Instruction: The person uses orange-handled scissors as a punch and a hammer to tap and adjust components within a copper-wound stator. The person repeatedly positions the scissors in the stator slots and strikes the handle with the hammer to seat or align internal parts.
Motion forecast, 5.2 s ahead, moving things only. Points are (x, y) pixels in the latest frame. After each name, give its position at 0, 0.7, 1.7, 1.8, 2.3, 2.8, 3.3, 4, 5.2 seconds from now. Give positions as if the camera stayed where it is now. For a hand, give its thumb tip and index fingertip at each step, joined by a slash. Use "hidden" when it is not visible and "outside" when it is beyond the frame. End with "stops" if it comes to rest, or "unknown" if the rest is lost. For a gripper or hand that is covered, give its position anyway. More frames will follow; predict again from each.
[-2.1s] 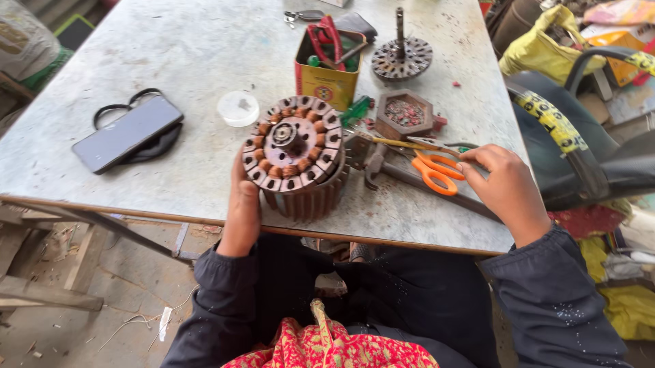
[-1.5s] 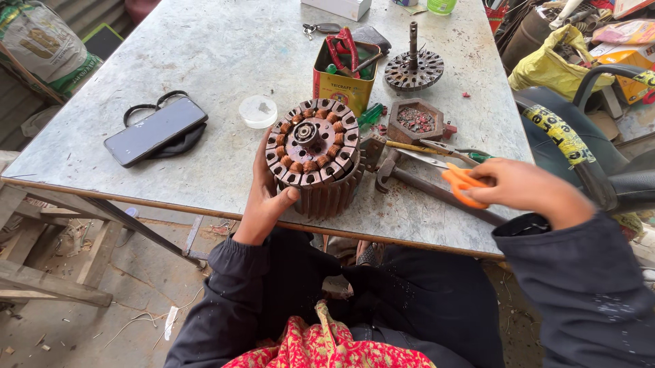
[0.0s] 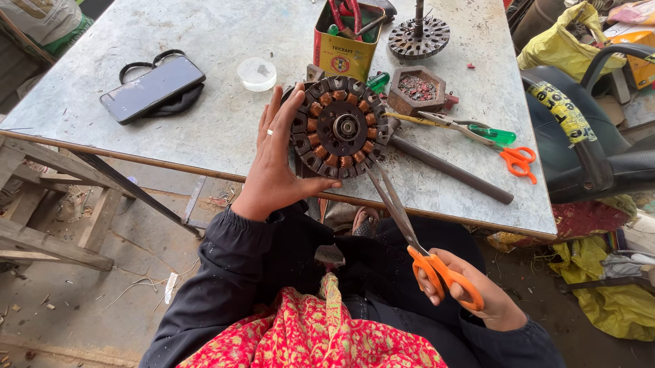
large orange-handled scissors: (420, 252) (414, 229) (417, 226) (419, 227) (417, 230) (416, 236) (418, 226) (415, 232) (500, 154)
left hand: (341, 191)/(303, 95) (327, 83)/(345, 78) (327, 82)/(357, 71) (331, 83)/(358, 70) (348, 80)/(358, 68) (349, 79)/(358, 70) (339, 77)/(347, 65) (337, 79)/(347, 68) (327, 79)/(335, 69)
right hand: (462, 287)/(418, 267) (401, 274)/(432, 249) (408, 275)/(438, 242) (415, 274)/(430, 245) (409, 285)/(436, 257) (429, 288)/(423, 277) (463, 254)/(417, 273) (442, 275)/(418, 274) (524, 153)/(523, 146)

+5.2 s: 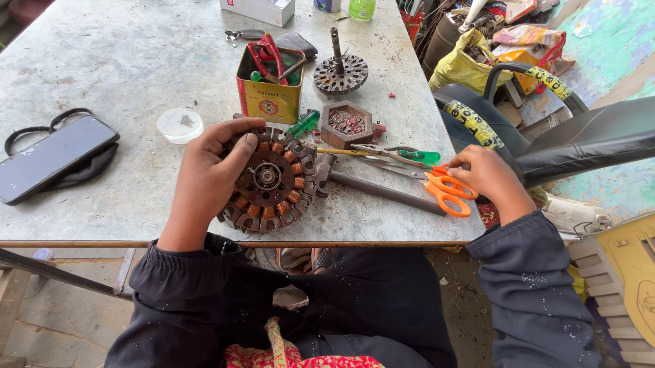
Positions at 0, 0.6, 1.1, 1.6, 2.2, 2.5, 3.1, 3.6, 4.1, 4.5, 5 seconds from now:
copper-wound stator in finned housing: (266, 179) (267, 177) (267, 178) (276, 179) (277, 182) (278, 182) (280, 182) (278, 183) (279, 186) (279, 181) (263, 188)
small orange-handled scissors: (439, 170) (456, 175) (508, 206) (319, 276) (307, 248) (304, 244) (303, 244) (293, 243) (295, 250) (298, 258) (301, 249)
left hand: (254, 138)/(261, 126) (251, 138)/(259, 124) (244, 142)/(250, 127) (263, 141)/(274, 130) (265, 143)/(275, 130) (263, 143)/(274, 129) (265, 143)/(273, 128) (262, 145)/(268, 130) (263, 147)/(273, 134) (263, 143)/(275, 131) (346, 324)/(350, 289)
right hand: (451, 172)/(449, 165) (467, 183)/(458, 159) (516, 203)/(517, 177) (349, 283)/(326, 274) (326, 272)/(307, 244) (319, 273)/(303, 250) (313, 268)/(310, 262) (302, 263)/(302, 262) (308, 269)/(303, 273) (294, 266)/(292, 266) (301, 257)/(297, 243)

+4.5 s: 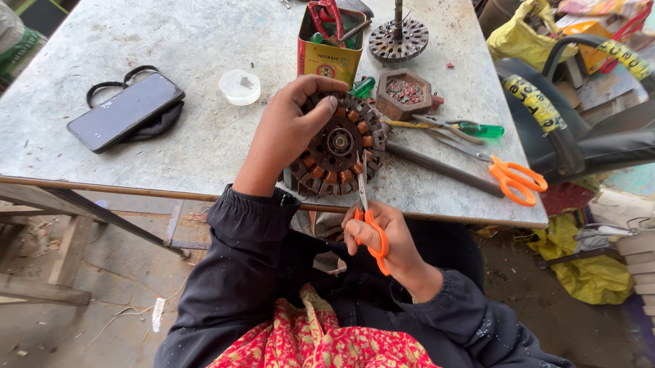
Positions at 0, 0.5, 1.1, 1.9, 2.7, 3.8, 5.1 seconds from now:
small orange-handled scissors: (366, 215) (363, 206) (359, 211) (339, 222) (338, 229) (334, 222) (329, 222)
claw hammer: (437, 166) (437, 166) (437, 166) (437, 166) (437, 166) (436, 147) (398, 212)
left hand: (330, 101)/(341, 90) (403, 284)/(411, 251) (392, 265)/(405, 254) (388, 282)/(373, 255) (342, 277)/(335, 219) (351, 263)/(346, 235) (339, 255)/(336, 240)
right hand: (352, 226)/(347, 227) (356, 219)/(350, 205) (354, 220)/(343, 209) (352, 248)/(339, 229) (348, 276)/(341, 233) (446, 163)/(448, 149) (406, 230)/(412, 200)

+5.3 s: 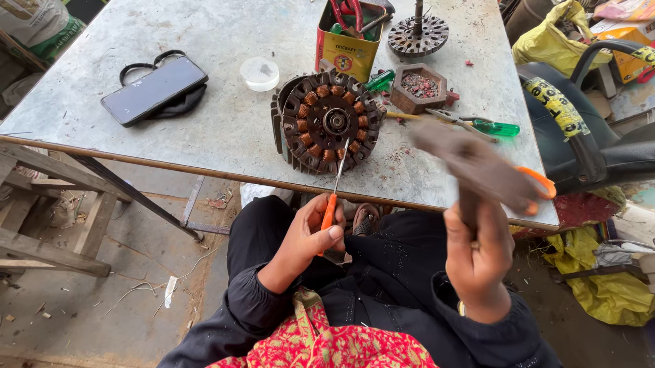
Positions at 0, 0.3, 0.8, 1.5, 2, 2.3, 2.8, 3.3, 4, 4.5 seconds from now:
small orange-handled scissors: (332, 199) (328, 196) (327, 192) (322, 205) (281, 208) (292, 207) (341, 211) (368, 209) (375, 199) (370, 189)
claw hammer: (469, 199) (435, 178) (480, 189) (449, 181) (443, 176) (433, 168) (452, 173) stops
left hand: (340, 231)/(340, 218) (333, 221)/(337, 215) (328, 215)/(336, 214) (335, 238)/(321, 205) (266, 231)/(277, 210) (280, 219)/(288, 198) (337, 242)/(339, 201) (364, 259)/(355, 207) (330, 45)/(330, 40) (328, 53)/(330, 64)
right hand: (438, 209)/(449, 187) (433, 202)/(448, 175) (457, 204)/(495, 180) (448, 192)/(452, 165) (443, 190)/(444, 166) (435, 182)/(435, 164) (341, 252)/(347, 215) (360, 229)/(362, 201) (377, 220)/(368, 197) (363, 213)/(370, 179)

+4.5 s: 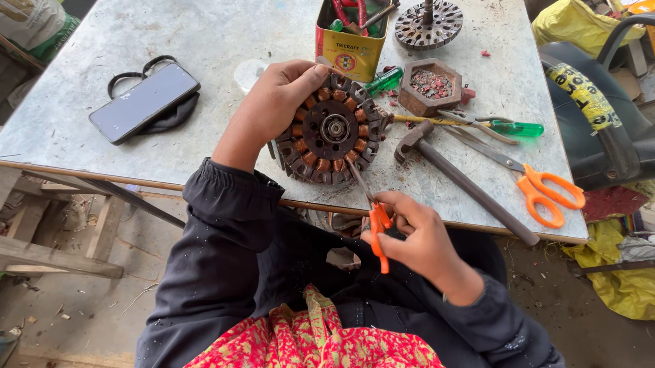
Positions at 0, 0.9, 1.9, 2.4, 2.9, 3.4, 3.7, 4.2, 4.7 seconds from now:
small orange-handled scissors: (376, 210) (373, 203) (355, 213) (337, 220) (332, 222) (336, 217) (335, 220) (330, 216) (326, 217)
claw hammer: (464, 184) (464, 184) (464, 184) (464, 184) (453, 185) (432, 210) (436, 226) (401, 196) (440, 195)
left hand: (322, 68)/(327, 76) (316, 72)/(323, 78) (391, 293)/(382, 262) (339, 277)/(342, 252) (347, 263)/(329, 212) (352, 259)/(345, 231) (342, 260)/(342, 235) (334, 258)/(339, 234) (328, 257)/(339, 232)
right hand: (369, 237)/(376, 199) (369, 225)/(362, 196) (351, 229)/(351, 206) (406, 228)/(407, 206) (452, 199)/(462, 183) (433, 241)/(436, 214) (421, 242)/(430, 217) (408, 230)/(413, 196) (442, 231)/(455, 204)

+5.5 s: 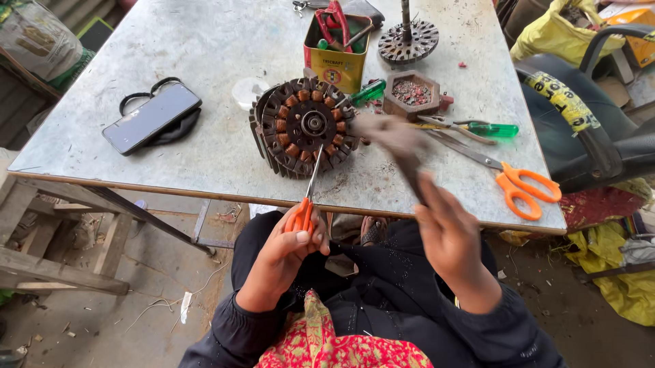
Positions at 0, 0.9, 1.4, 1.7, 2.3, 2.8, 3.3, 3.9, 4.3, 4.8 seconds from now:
copper-wound stator in finned housing: (308, 126) (308, 126) (309, 127) (314, 138) (304, 150) (304, 142) (297, 146) stops
small orange-handled scissors: (305, 204) (298, 206) (289, 198) (281, 194) (283, 199) (271, 201) (306, 233) (351, 244) (347, 232) (353, 222)
claw hammer: (414, 179) (429, 170) (436, 171) stops
left hand: (304, 234)/(317, 220) (294, 231)/(301, 198) (285, 211)/(288, 189) (277, 206)/(283, 186) (277, 210)/(285, 190) (264, 213)/(273, 190) (312, 295)/(305, 234) (307, 232)/(232, 175) (306, 210)/(239, 123) (307, 204)/(257, 114)
right hand: (419, 211)/(428, 183) (426, 175)/(422, 151) (358, 139)/(365, 127) (364, 163)/(380, 160) (330, 203)/(357, 128) (326, 189)/(355, 134) (320, 276)/(315, 239) (353, 269)/(344, 247) (358, 250)/(343, 240) (354, 246)/(354, 225)

